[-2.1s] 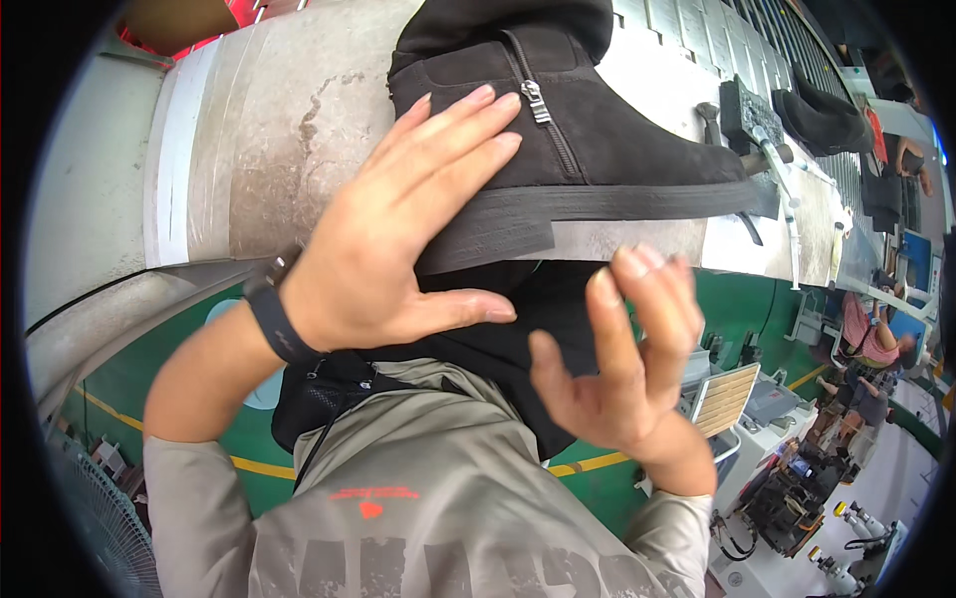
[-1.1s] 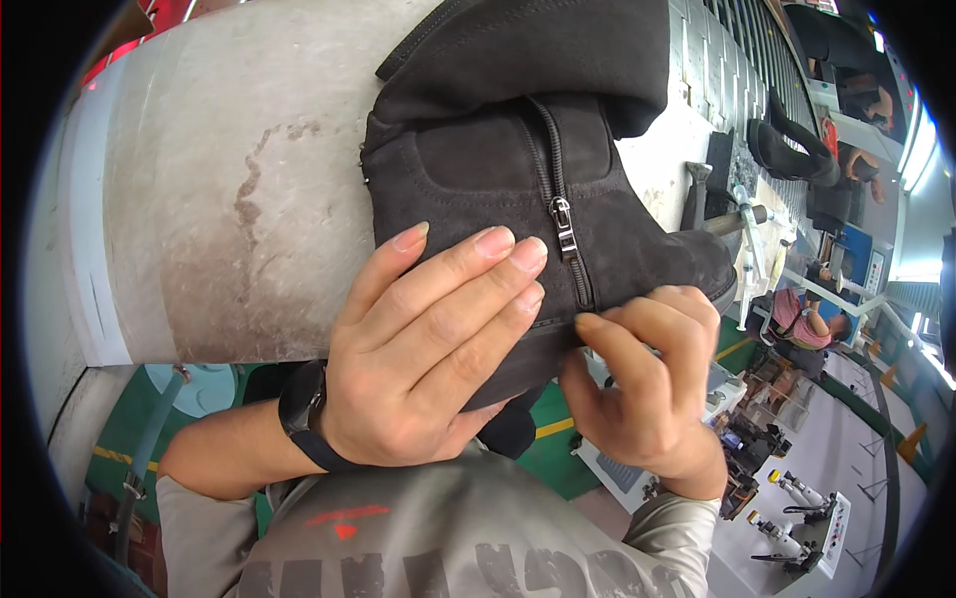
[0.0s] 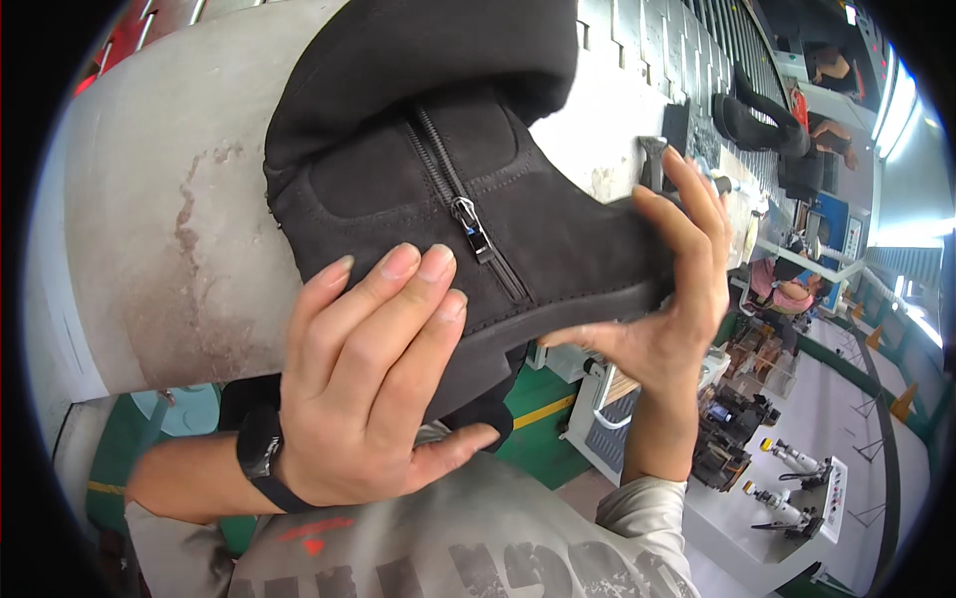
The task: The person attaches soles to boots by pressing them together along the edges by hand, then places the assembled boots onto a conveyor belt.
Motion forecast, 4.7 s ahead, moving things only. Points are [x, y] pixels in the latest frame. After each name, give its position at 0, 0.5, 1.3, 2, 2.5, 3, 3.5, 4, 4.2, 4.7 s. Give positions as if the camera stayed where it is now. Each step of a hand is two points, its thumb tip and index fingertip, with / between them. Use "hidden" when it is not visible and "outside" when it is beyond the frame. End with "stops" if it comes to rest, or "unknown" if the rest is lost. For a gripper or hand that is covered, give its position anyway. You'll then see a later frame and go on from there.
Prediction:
black suede boot with side zipper: [456, 209] [431, 256] [332, 279] [340, 264] [330, 268] [315, 300] [317, 278] [316, 279] [299, 296] [339, 258]
left hand: [471, 400]/[446, 297] [496, 343]/[522, 173] [481, 386]/[449, 173] [510, 358]/[458, 159] [535, 271]/[465, 133] [476, 250]/[413, 169] [482, 269]/[413, 196] [398, 380]/[396, 277] [321, 343]/[359, 311] [489, 88]/[388, 47]
right hand: [536, 316]/[635, 200] [547, 311]/[652, 242] [570, 277]/[514, 213] [584, 199]/[600, 149] [599, 12]/[545, 16] [476, 341]/[487, 322] [482, 357]/[475, 276] [447, 376]/[526, 314] [414, 415]/[518, 347] [659, 157]/[569, 142]

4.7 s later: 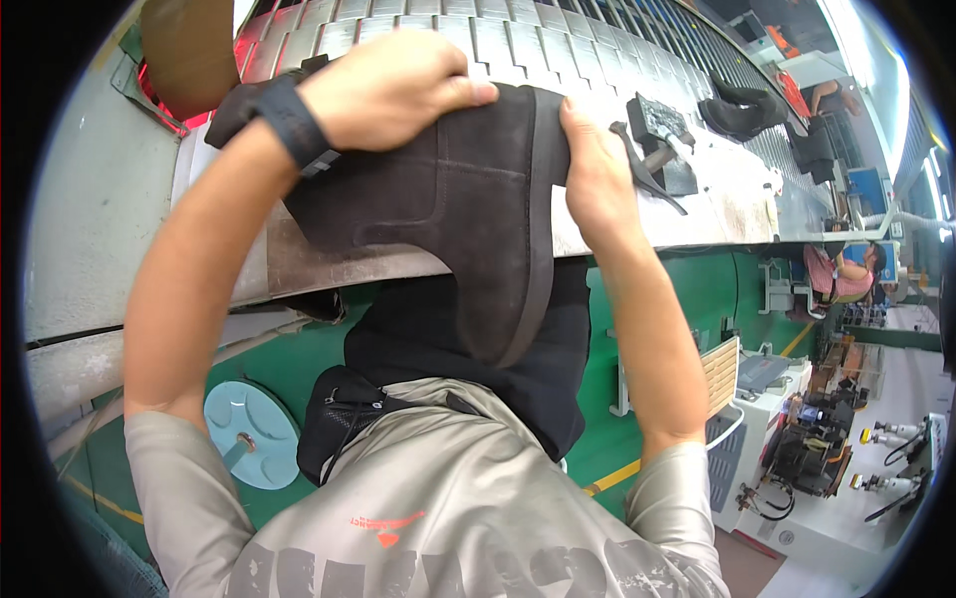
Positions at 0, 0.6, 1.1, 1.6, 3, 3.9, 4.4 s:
black suede boot with side zipper: [433, 187] [432, 215] [433, 219] [439, 222] [437, 206] [434, 191] [520, 162]
left hand: [488, 87]/[447, 86] [488, 102]/[436, 127] [480, 94]/[426, 129] [479, 100]/[436, 127] [487, 344]/[518, 198] [438, 318]/[436, 281] [579, 178]/[515, 82]
right hand: [574, 95]/[544, 118] [525, 93]/[498, 103] [499, 90]/[505, 95] [528, 205]/[549, 233] [535, 290]/[571, 308] [501, 325]/[548, 253] [609, 304]/[564, 265]

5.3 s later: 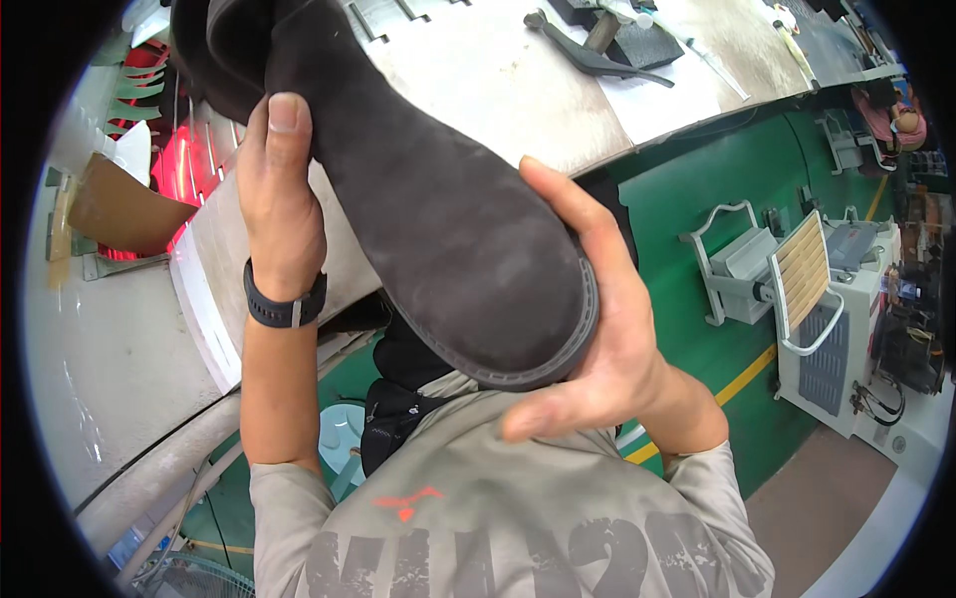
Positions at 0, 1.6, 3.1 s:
black suede boot with side zipper: [366, 142] outside outside
left hand: [270, 98]/[314, 81] [331, 174]/[300, 128] [316, 204]/[283, 170]
right hand: [495, 431]/[532, 160] [458, 152]/[462, 121] [475, 52]/[480, 52]

